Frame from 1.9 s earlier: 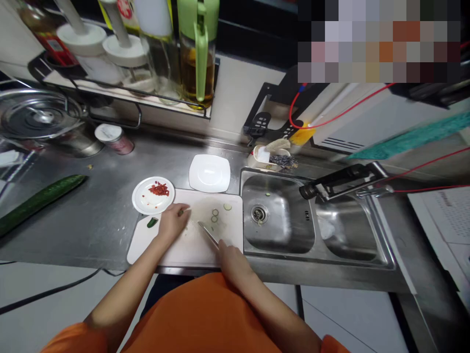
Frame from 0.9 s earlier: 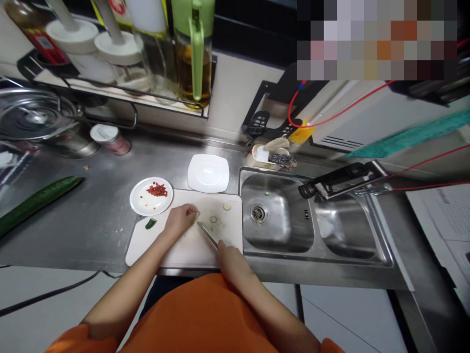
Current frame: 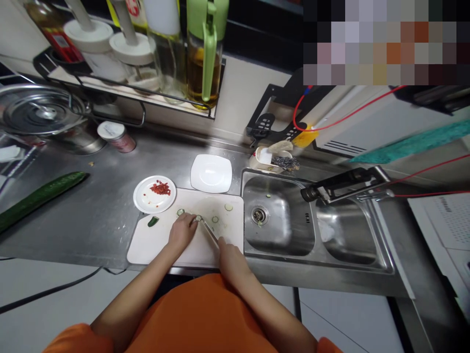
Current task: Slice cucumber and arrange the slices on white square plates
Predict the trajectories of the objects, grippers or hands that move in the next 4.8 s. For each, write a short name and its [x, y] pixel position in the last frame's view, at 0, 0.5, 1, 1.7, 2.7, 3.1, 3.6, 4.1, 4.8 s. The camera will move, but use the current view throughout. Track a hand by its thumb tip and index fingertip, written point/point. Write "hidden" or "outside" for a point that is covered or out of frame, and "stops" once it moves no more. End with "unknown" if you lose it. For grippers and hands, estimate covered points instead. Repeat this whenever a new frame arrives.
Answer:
thin cucumber slice: [198, 219] [198, 219] [199, 218] [188, 215] [181, 212] stops
thin cucumber slice: [215, 220] [215, 220] [215, 220] [215, 220] [216, 219] [216, 218] [198, 217] stops
left hand: [195, 220]/[198, 217] [196, 220]/[198, 216] [196, 220]/[198, 216] [187, 216]/[186, 216] [214, 217]/[215, 218] [214, 219]/[215, 220] [196, 217]/[197, 217] stops

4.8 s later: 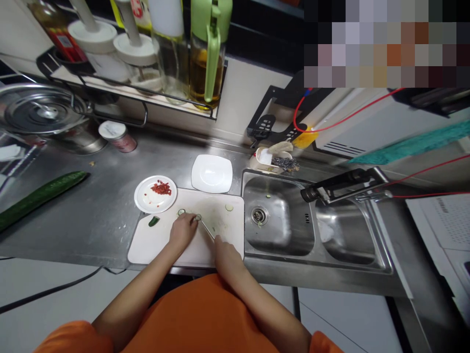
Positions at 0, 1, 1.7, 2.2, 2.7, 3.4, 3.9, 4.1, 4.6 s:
kitchen knife with black handle: [211, 235] [216, 242] [228, 233] [239, 225] [236, 223] [239, 215] stops
white square plate: [212, 174] [212, 174] [212, 174] [212, 174] [212, 174] [212, 174] [214, 181] [210, 204] [207, 217]
thin cucumber slice: [198, 218] [183, 212] stops
left hand: [195, 220]/[198, 216] [180, 213]/[179, 213] [178, 221]/[180, 217] [178, 221]/[181, 217] [177, 220]/[180, 216] [196, 183]/[191, 181] [194, 191]/[191, 191] [189, 216]/[187, 215] [187, 229]/[185, 229]
right hand: [222, 249]/[216, 242] [230, 257]/[223, 250] [234, 260]/[227, 239] [237, 248]/[236, 229] [233, 245]/[233, 228] [234, 190]/[234, 188] [233, 197]/[233, 195] [231, 220]/[231, 217] [228, 234]/[228, 229]

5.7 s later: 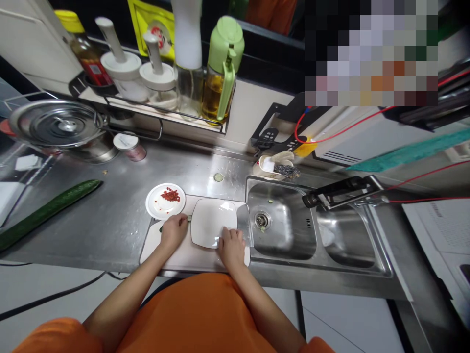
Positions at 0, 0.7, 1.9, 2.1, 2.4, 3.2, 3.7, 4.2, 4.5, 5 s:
thin cucumber slice: [189, 219] [203, 222] [214, 214] [216, 209] stops
left hand: [185, 219]/[188, 218] [201, 224]/[200, 225] [214, 209]/[212, 211] [214, 203]/[214, 205] [214, 201]/[214, 203] [213, 203]/[214, 203] [214, 205]/[215, 203] [214, 205]/[216, 203] [203, 203]/[206, 201] [185, 221]/[187, 217]
right hand: [222, 238]/[223, 228] [208, 222]/[205, 219] [219, 213]/[216, 215] [219, 209]/[216, 211] [220, 206]/[217, 209] [223, 208]/[221, 208] [219, 216]/[215, 206] [220, 216]/[215, 206] [221, 217]/[218, 208] [219, 230]/[215, 230]

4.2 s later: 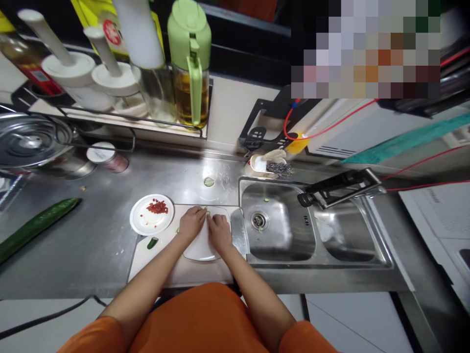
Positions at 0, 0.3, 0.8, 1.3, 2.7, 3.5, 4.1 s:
thin cucumber slice: hidden hidden [178, 231] [178, 231] [197, 235] [206, 223] [207, 211]
left hand: [205, 213]/[207, 210] [192, 213]/[195, 209] [174, 234]/[176, 228] [176, 232]/[179, 227] [194, 231]/[194, 230] [207, 222]/[204, 220] [203, 213]/[204, 212]
right hand: [212, 224]/[206, 214] [213, 225]/[209, 216] [211, 241]/[207, 240] [210, 244]/[207, 242] [200, 231]/[198, 232] [211, 220]/[209, 222] [212, 207]/[209, 210]

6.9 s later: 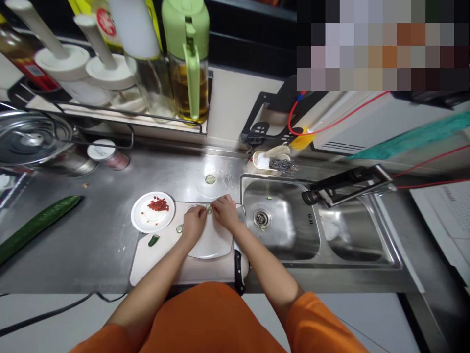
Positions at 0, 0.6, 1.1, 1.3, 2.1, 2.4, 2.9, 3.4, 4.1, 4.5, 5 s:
thin cucumber slice: [180, 228] [180, 228] [179, 230] [177, 230] [177, 230] [176, 229] [184, 235] [199, 234] [221, 234] [226, 230] [226, 228]
left hand: [205, 210]/[207, 211] [177, 229]/[177, 224] [176, 231]/[178, 229] [175, 231]/[175, 231] [170, 231]/[174, 228] [172, 232]/[175, 228] [179, 236]/[179, 235] [195, 229]/[199, 233] [219, 233]/[218, 230] [221, 231]/[222, 231] [223, 229]/[223, 229]
right hand: [214, 206]/[211, 206] [217, 239]/[214, 238] [209, 245]/[206, 245] [207, 244]/[203, 244] [199, 237]/[196, 237] [197, 237]/[194, 237] [191, 234]/[189, 234] [203, 231]/[201, 232] [225, 229]/[222, 230] [231, 227]/[228, 227] [229, 226]/[228, 226]

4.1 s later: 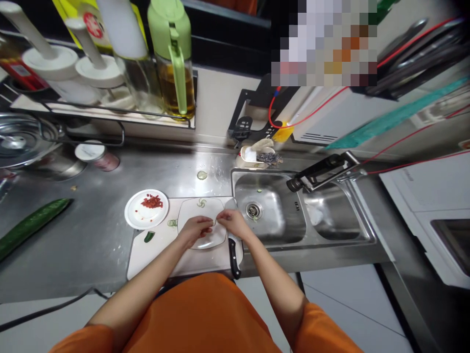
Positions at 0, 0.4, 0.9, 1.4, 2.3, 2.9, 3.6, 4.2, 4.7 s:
thin cucumber slice: [173, 223] [173, 223] [173, 223] [173, 223] [173, 223] [173, 223] [173, 222] [173, 223] [205, 230]
left hand: [214, 222]/[212, 221] [215, 221]/[217, 221] [218, 220]/[217, 220] [217, 224]/[220, 222] [218, 225]/[220, 223] [217, 224]/[219, 222] [169, 228]/[169, 218] [169, 228]/[170, 227] [205, 231]/[206, 227]
right hand: [219, 219]/[216, 220] [224, 217]/[222, 217] [222, 216]/[222, 217] [225, 225]/[223, 219] [226, 228]/[222, 217] [225, 228]/[223, 217] [207, 240]/[205, 237] [206, 240]/[204, 240] [208, 229]/[206, 229]

